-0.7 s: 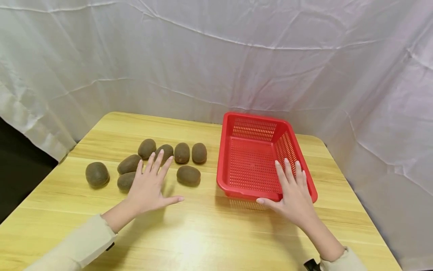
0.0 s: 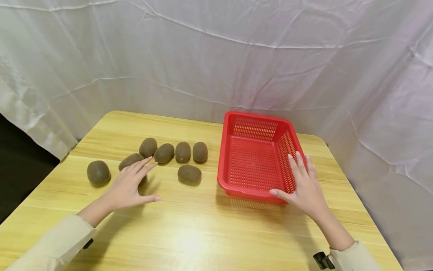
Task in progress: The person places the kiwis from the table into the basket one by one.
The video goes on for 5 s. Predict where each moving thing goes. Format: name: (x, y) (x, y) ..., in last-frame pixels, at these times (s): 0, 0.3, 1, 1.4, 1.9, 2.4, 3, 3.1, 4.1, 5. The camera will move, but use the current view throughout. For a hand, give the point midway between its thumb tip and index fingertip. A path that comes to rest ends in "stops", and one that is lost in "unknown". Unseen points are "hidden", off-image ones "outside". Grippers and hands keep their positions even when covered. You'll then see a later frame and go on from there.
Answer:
brown oval kiwi: (133, 180) (133, 180) (133, 180) (133, 180) (133, 180) (134, 180) (135, 180) (136, 180) (140, 182) (151, 181)
left hand: (160, 180) (153, 180) (137, 181) (133, 180) (130, 182) (129, 182) (130, 183) (131, 183) (135, 184) (146, 183)

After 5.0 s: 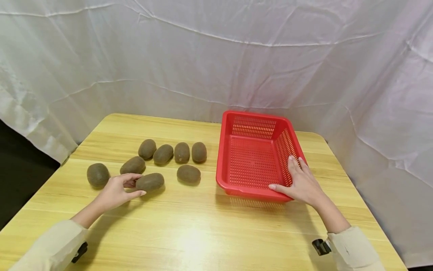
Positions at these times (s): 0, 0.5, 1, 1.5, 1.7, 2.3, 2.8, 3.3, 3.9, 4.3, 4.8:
brown oval kiwi: (150, 182) (152, 181) (159, 175) (166, 170) (169, 168) (179, 161) (187, 154) (195, 153) (214, 151) (222, 149) (234, 148)
left hand: (145, 185) (148, 183) (154, 178) (161, 172) (165, 170) (175, 163) (182, 157) (191, 154) (209, 153) (218, 151) (230, 149)

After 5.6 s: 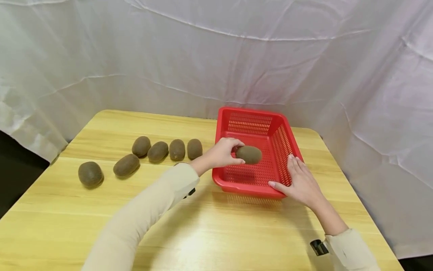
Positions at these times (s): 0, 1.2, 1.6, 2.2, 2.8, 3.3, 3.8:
brown oval kiwi: (248, 154) (246, 178) stops
left hand: (246, 154) (245, 177) (250, 162) (213, 156) (203, 165) (193, 167) (187, 167)

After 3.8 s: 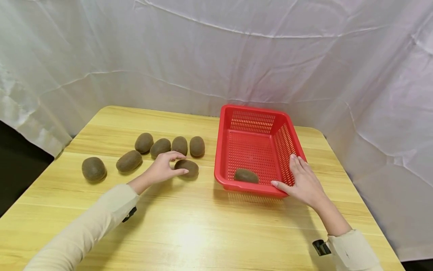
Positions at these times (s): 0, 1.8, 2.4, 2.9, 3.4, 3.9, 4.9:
brown oval kiwi: (187, 169) (186, 169) (186, 170) (188, 170) (189, 166) (190, 161) (191, 149)
left hand: (188, 165) (185, 170) (184, 171) (185, 170) (187, 167) (187, 161) (188, 149)

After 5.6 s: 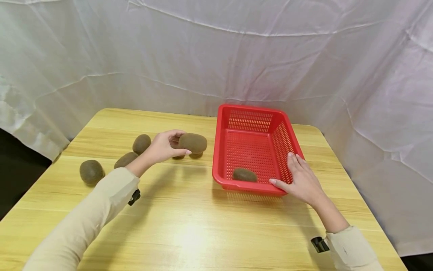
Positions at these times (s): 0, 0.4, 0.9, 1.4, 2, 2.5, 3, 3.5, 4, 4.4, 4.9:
brown oval kiwi: (193, 143) (200, 140) (212, 140) (226, 140) (236, 141) (242, 146) (243, 153) (241, 158) stops
left hand: (190, 143) (197, 141) (210, 140) (224, 141) (235, 142) (242, 146) (243, 154) (241, 160) (240, 160) (236, 159) (245, 151)

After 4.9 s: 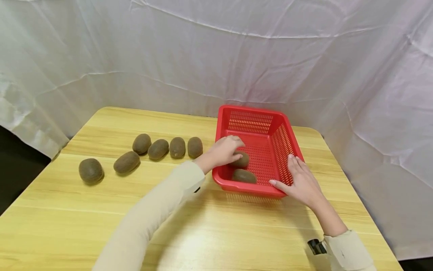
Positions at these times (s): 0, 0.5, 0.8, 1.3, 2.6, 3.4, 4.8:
left hand: (245, 152) (240, 146) (233, 140) (219, 133) (203, 143) (201, 144) (202, 147)

